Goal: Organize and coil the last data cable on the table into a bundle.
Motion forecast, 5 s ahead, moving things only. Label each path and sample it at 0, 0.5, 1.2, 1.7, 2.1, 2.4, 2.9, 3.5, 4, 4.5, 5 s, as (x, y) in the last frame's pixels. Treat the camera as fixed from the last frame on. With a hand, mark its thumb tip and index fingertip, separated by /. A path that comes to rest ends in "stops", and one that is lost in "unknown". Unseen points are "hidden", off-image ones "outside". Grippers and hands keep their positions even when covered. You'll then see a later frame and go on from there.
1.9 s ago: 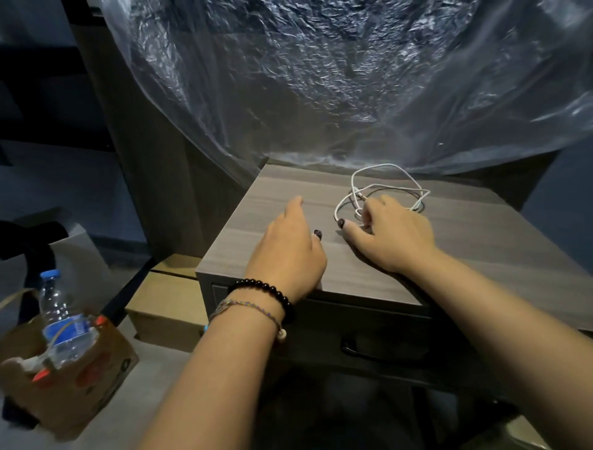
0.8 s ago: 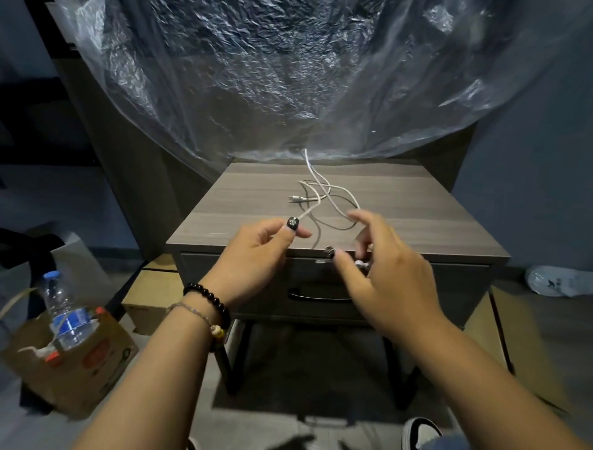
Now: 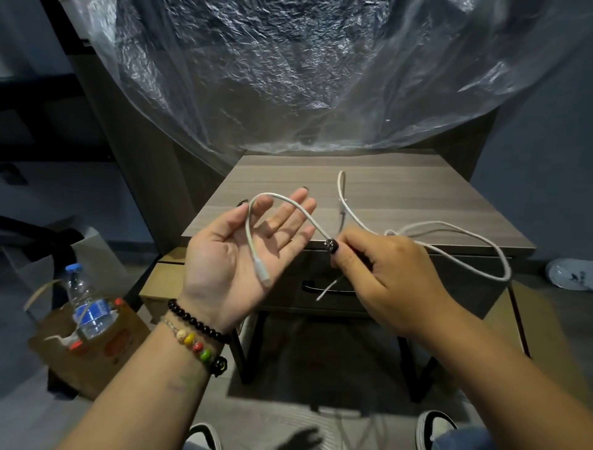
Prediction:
white data cable: (380, 232) (301, 248) (287, 281) (323, 289) (336, 262) (316, 214) (281, 248) (265, 265) (263, 253) (307, 283) (335, 279)
thin white lanyard cord: (329, 288) (317, 318) (379, 322) (426, 341) (399, 255) (366, 296) (331, 314) (342, 313) (352, 312) (418, 313) (437, 315)
left hand: (260, 203)/(279, 202) (282, 201)/(309, 188) (253, 202)/(272, 211) (326, 250)/(337, 267) (334, 258)/(341, 282) (258, 213)/(262, 233) (282, 207)/(288, 248) (246, 214)/(273, 234) (231, 186)/(268, 223) (305, 224)/(326, 275) (333, 234)/(354, 289)
right hand: (337, 241)/(336, 260) (314, 268)/(314, 281) (351, 259)/(351, 270) (353, 245)/(350, 250) (363, 238)/(364, 250) (359, 259)/(351, 261) (327, 293)/(303, 265) (310, 322)/(296, 316) (339, 288)/(338, 301) (353, 263)/(350, 263) (369, 266)/(367, 265)

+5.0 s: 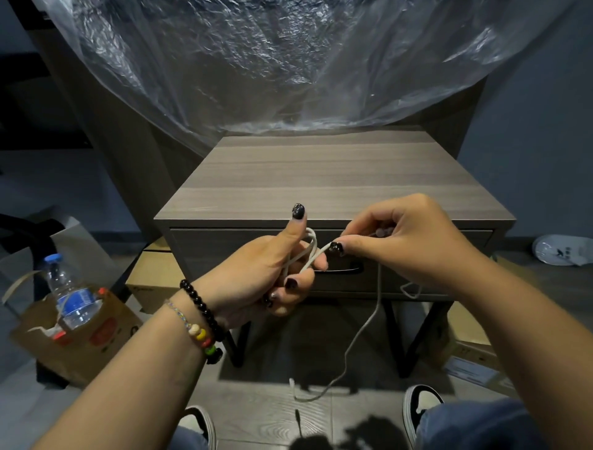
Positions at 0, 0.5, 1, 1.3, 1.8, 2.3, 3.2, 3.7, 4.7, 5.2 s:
white data cable: (306, 255) (230, 207) (293, 243) (282, 252) (262, 246) (234, 226) (305, 277) (306, 267) (290, 260) (246, 247)
thin white lanyard cord: (410, 288) (360, 236) (325, 259) (342, 266) (371, 280) (402, 295) (412, 293) (431, 287) (334, 246) hidden
left hand: (303, 208)/(326, 265) (212, 175)/(242, 211) (284, 219)/(306, 255) (270, 208)/(300, 249) (253, 209)/(279, 220) (229, 184)/(246, 205) (304, 219)/(354, 267) (311, 226)/(314, 284) (289, 222)/(301, 269) (237, 197)/(254, 240)
right hand: (340, 240)/(341, 240) (361, 213)/(350, 236) (329, 237)/(311, 229) (319, 267)/(298, 257) (293, 293)/(294, 293) (332, 250)/(334, 259) (346, 263)/(343, 251) (363, 247)/(368, 252) (342, 243)/(329, 213) (336, 234)/(325, 218)

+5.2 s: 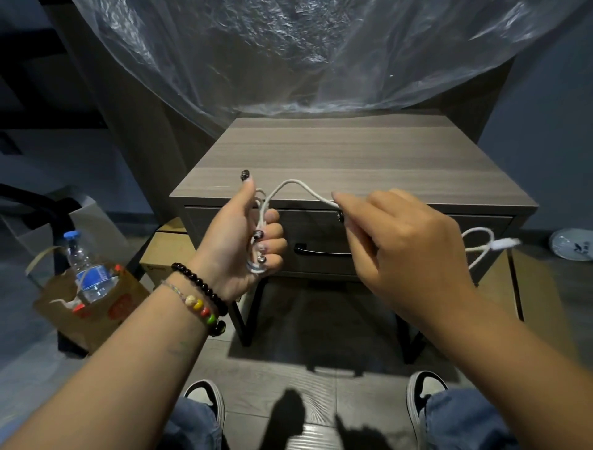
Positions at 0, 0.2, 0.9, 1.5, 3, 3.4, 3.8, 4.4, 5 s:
white data cable: (261, 225) (273, 234) (251, 220) (226, 203) (309, 253) (329, 265) (317, 256) (297, 256) (271, 242)
thin white lanyard cord: hidden hidden hidden hidden (404, 253) (413, 302) (421, 287) (400, 279) (378, 269)
left hand: (253, 175)/(269, 218) (271, 177)/(294, 228) (233, 182)/(266, 188) (228, 172)/(245, 186) (319, 226)/(333, 255) (347, 251)/(345, 288) (338, 245)/(331, 278) (295, 199)/(334, 249) (306, 260)/(313, 242)
right hand: (352, 213)/(341, 197) (335, 231)/(320, 214) (284, 283)/(270, 260) (314, 292)/(326, 306) (400, 223)/(400, 240) (365, 229)/(358, 223) (372, 208)/(360, 216) (316, 248)/(289, 228) (330, 218)/(321, 201)

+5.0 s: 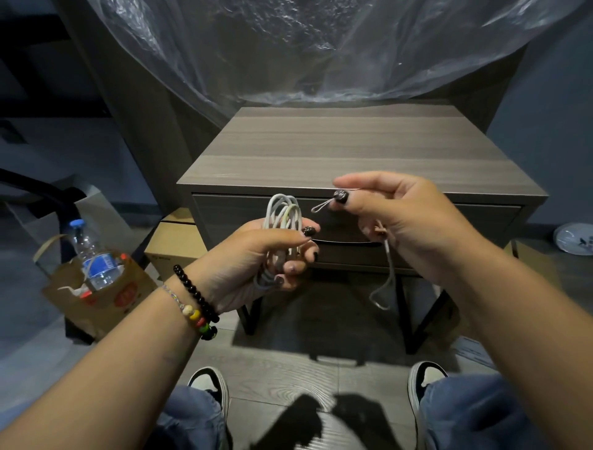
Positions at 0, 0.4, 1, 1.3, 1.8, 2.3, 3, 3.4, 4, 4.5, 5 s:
white data cable: (281, 227) (298, 256) (318, 257) (327, 255) (351, 283) (315, 259) (271, 247) (275, 237) (268, 216) (285, 219) (312, 222)
thin white lanyard cord: (387, 255) (395, 297) (407, 285) (413, 289) (408, 230) (310, 234) (244, 234) (243, 205) (262, 213) (289, 222) (311, 230)
left hand: (316, 245)/(322, 228) (326, 273)/(349, 247) (318, 250)/(338, 275) (319, 259)/(343, 283) (343, 283)/(345, 312) (313, 252)/(315, 279) (271, 236)/(291, 256) (270, 217)/(297, 248) (254, 203)/(284, 227) (266, 206)/(302, 234) (297, 209)/(322, 239)
right hand: (341, 203)/(331, 187) (316, 240)/(305, 239) (339, 230)/(326, 224) (341, 228)/(329, 223) (407, 149)/(409, 160) (336, 157)/(342, 172) (285, 232)/(274, 227) (283, 240)/(273, 234) (303, 228)/(293, 218) (336, 239)/(320, 235) (353, 234)/(348, 239)

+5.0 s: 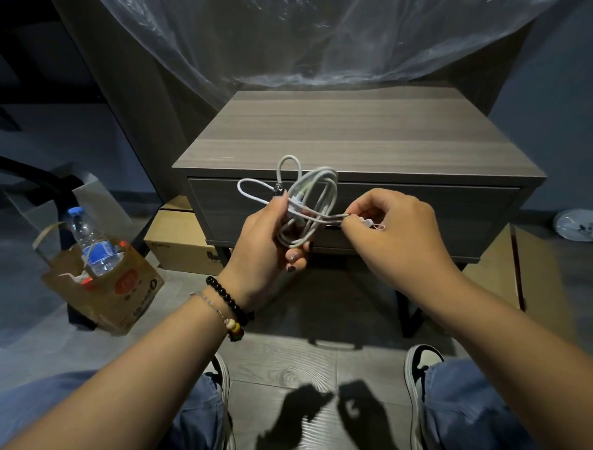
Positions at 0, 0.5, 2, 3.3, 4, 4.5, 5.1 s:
white data cable: (306, 202) (338, 232) (368, 287) (355, 280) (350, 282) (381, 276) (301, 203)
thin white lanyard cord: (306, 212) (299, 205) (354, 243) (345, 258) (326, 252) (372, 238) (322, 225)
left hand: (291, 190)/(316, 219) (325, 216)/(316, 252) (357, 282)/(338, 294) (361, 281)/(341, 287) (351, 274)/(329, 270) (375, 283)/(338, 272) (281, 189)/(315, 219)
right hand: (348, 215)/(343, 220) (351, 223)/(345, 221) (357, 243)/(356, 233) (349, 252)/(353, 239) (333, 263)/(334, 264) (377, 207)/(374, 210) (350, 246)/(340, 249)

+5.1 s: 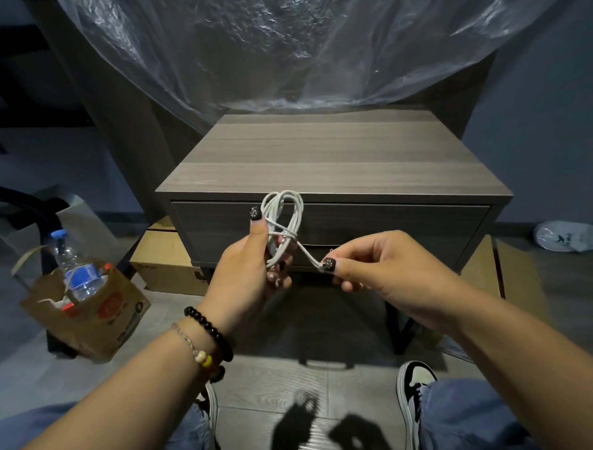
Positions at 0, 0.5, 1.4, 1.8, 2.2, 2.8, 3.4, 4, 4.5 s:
white data cable: (281, 225) (279, 214) (328, 219) (343, 211) (344, 193) (331, 224) (324, 232) (378, 286) (353, 265)
thin white lanyard cord: (301, 247) (315, 233) (334, 241) (369, 229) (369, 209) (333, 242) (321, 234) (371, 264) (352, 240)
left hand: (261, 212)/(295, 242) (298, 229)/(298, 234) (323, 231)/(331, 235) (336, 201)/(358, 218) (335, 184)/(357, 192) (320, 222)/(320, 228) (319, 230)/(313, 224) (357, 267)/(368, 267) (330, 256)/(339, 261)
right hand: (329, 267)/(319, 270) (354, 230)/(375, 254) (348, 256)/(346, 283) (388, 204)/(395, 254) (395, 184)/(404, 228) (333, 257)/(334, 271) (321, 257)/(333, 286) (377, 217)/(370, 238) (347, 269)/(342, 255)

